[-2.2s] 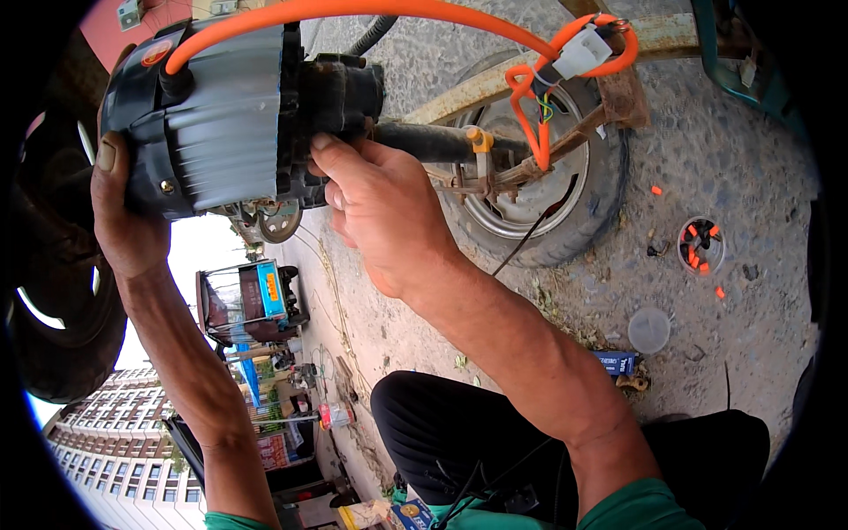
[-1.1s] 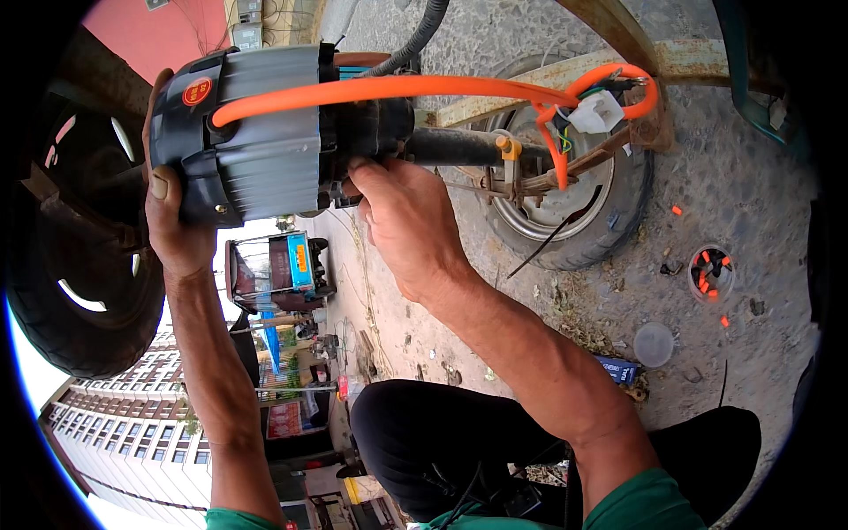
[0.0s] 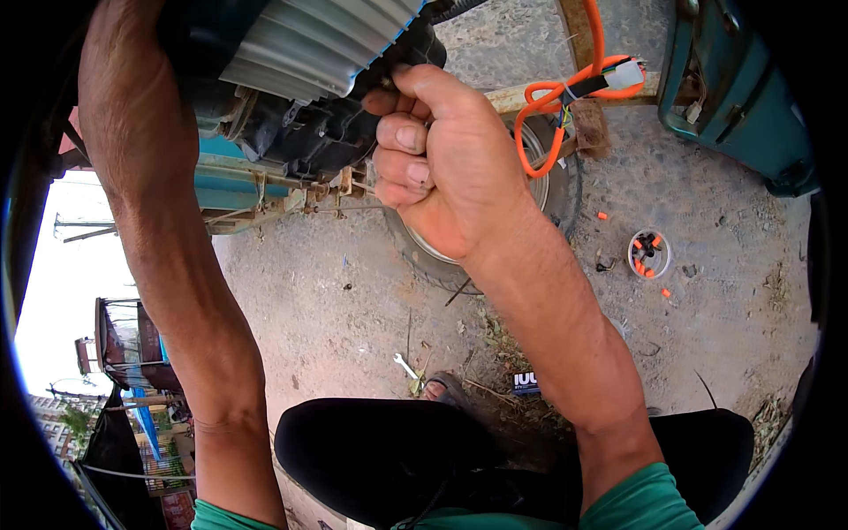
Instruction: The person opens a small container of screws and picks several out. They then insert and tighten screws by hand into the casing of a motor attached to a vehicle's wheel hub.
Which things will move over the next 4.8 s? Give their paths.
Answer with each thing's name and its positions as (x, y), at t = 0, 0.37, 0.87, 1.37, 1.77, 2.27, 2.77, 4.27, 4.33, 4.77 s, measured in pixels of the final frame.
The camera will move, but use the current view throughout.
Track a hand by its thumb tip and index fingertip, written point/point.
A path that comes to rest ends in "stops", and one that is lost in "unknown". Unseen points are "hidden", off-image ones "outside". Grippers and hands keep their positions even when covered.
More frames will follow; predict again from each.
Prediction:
left hand: (158, 23)/outside (152, 148)/(134, 103) (185, 193)/(173, 145) (206, 186)/(200, 137) (207, 186)/(204, 138) (210, 189)/(209, 142) (218, 182)/(220, 135) unknown
right hand: (399, 74)/(377, 105) (413, 69)/(406, 90) (417, 96)/(436, 96) (401, 85)/(425, 79) (402, 85)/(428, 72) (408, 79)/(436, 69) (402, 81)/(428, 79) (407, 87)/(431, 75) stops

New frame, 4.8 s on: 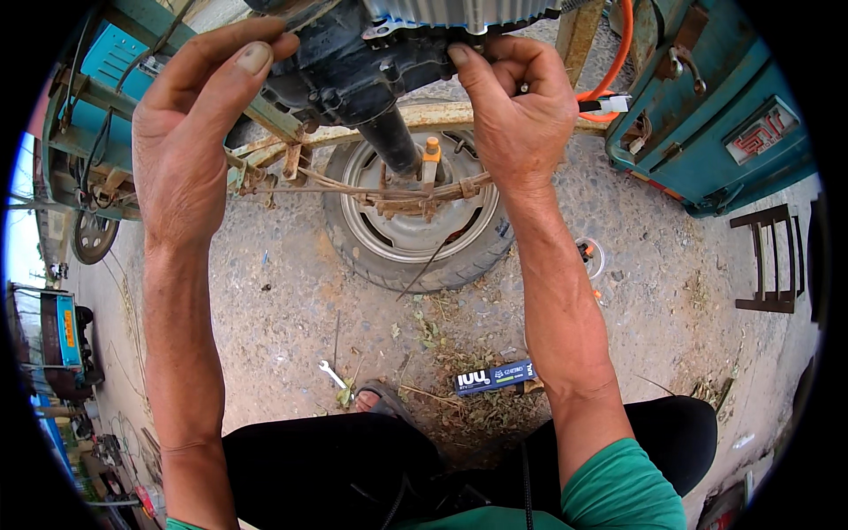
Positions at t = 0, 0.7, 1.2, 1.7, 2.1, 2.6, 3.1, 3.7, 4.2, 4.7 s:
small metal screw: (523, 89) hidden hidden hidden (571, 96) (575, 101) (584, 98) (597, 96) hidden hidden
left hand: (260, 61)/(277, 33) (443, 87)/(470, 93) (469, 55)/(498, 68) (479, 47)/(500, 60) (483, 46)/(503, 53) (482, 55)/(503, 53) (480, 58)/(501, 52) (485, 56)/(506, 55) (479, 55)/(513, 52) (483, 51)/(503, 49)
right hand: (461, 57)/(486, 56) (507, 57)/(492, 52) (525, 63)/(503, 62) (514, 65)/(504, 64) (572, 98)/(566, 72) (596, 118)/(587, 94) (604, 126)/(595, 107) (602, 128)/(593, 109) (604, 129)/(594, 108) (602, 136)/(595, 114)

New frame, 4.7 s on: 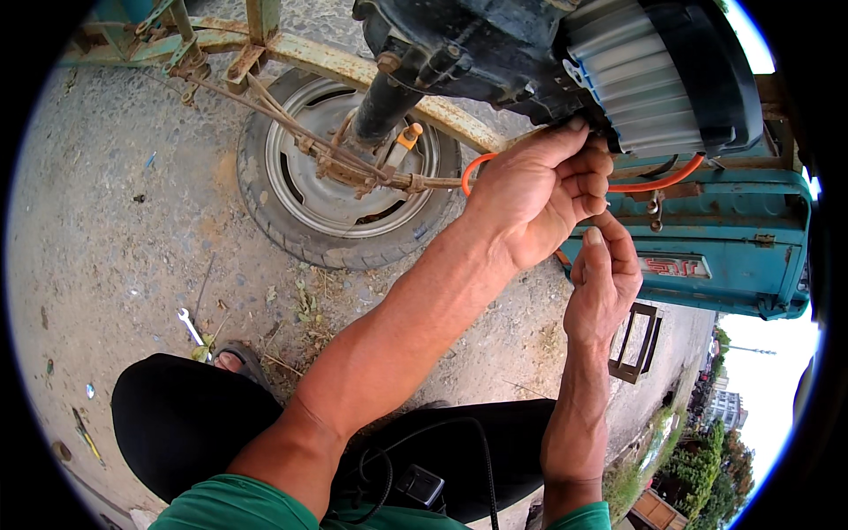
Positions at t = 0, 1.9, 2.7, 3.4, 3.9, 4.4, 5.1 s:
small metal screw: hidden (560, 153) (507, 140) (528, 105) (534, 98) (541, 102) (531, 91)
small metal screw: hidden hidden (508, 206) (505, 172) hidden hidden hidden
left hand: (572, 123)/(591, 138) (534, 145)/(560, 147) (487, 148)/(491, 127) (484, 197)/(476, 168) (417, 384)/(437, 356) (424, 373)/(441, 344) (411, 351)/(425, 323)
right hand: (592, 231)/(590, 209) (584, 184)/(572, 182) (523, 149)/(497, 150) (546, 121)/(516, 118) (543, 109)/(530, 116) (546, 121)/(538, 121) (549, 106)/(508, 86)

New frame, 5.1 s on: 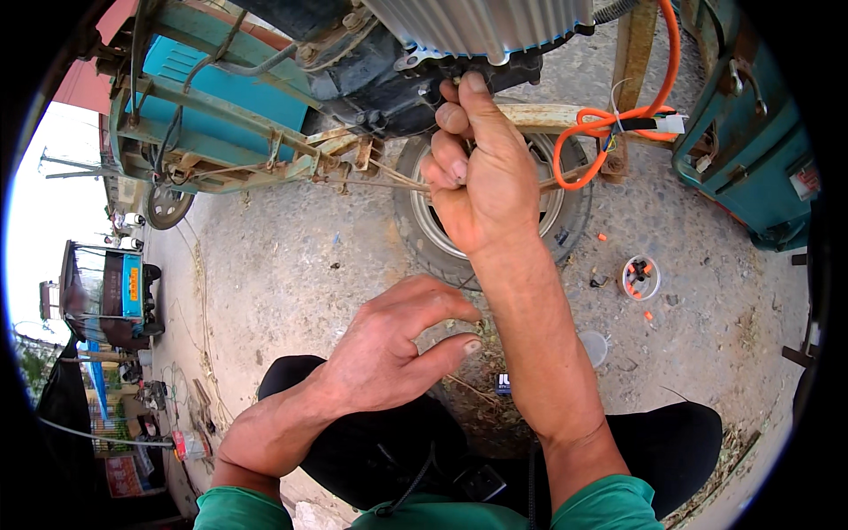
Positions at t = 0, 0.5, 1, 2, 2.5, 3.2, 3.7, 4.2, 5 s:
left hand: (464, 341)/(473, 315) (436, 272)/(433, 227) (412, 99)/(395, 65) (404, 96)/(389, 64) (409, 100)/(389, 64) (408, 100)/(384, 63) (401, 107)/(378, 69) (446, 120)/(437, 91) (434, 114)/(428, 90)
right hand: (474, 80)/(446, 91) (477, 84)/(449, 88) (472, 84)/(446, 92) (468, 87)/(440, 94) (471, 91)/(450, 96) (467, 86)/(442, 96) (469, 92)/(448, 98) (465, 92)/(460, 103) (470, 86)/(453, 103)

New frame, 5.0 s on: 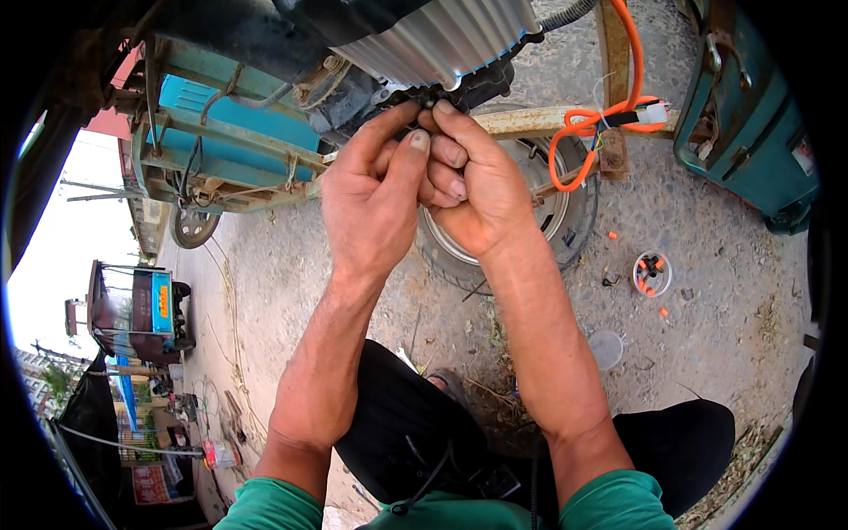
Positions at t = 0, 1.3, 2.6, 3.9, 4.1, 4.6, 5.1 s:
left hand: (416, 135)/(411, 112) (412, 141)/(417, 120) (417, 140)/(424, 114) outside outside outside outside
right hand: (447, 104)/(433, 122) (449, 106)/(432, 119) (444, 103)/(436, 122) (421, 106)/(412, 126) (423, 107)/(415, 128) (414, 105)/(411, 126) (407, 109)/(400, 130)

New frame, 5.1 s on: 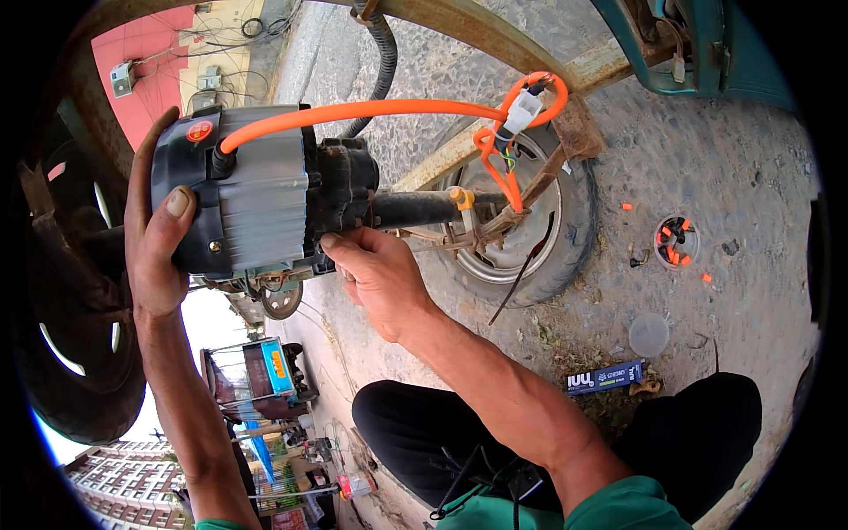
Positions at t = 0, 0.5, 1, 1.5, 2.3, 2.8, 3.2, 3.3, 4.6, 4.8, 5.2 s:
left hand: (189, 193)/(180, 110) (184, 183)/(179, 112) (159, 187)/(169, 129) (152, 203)/(170, 166) (129, 178)/(148, 148) (160, 192)/(178, 156) (303, 257)/(280, 238) (312, 249)/(286, 231) (310, 243)/(291, 234) stops
right hand: (327, 235)/(332, 251) (328, 235)/(335, 252) (326, 236)/(333, 256) (325, 238)/(322, 249) (331, 234)/(333, 249) (330, 231)/(338, 244) (331, 231)/(332, 238) (331, 231)/(332, 239) (325, 234)/(328, 232) stops

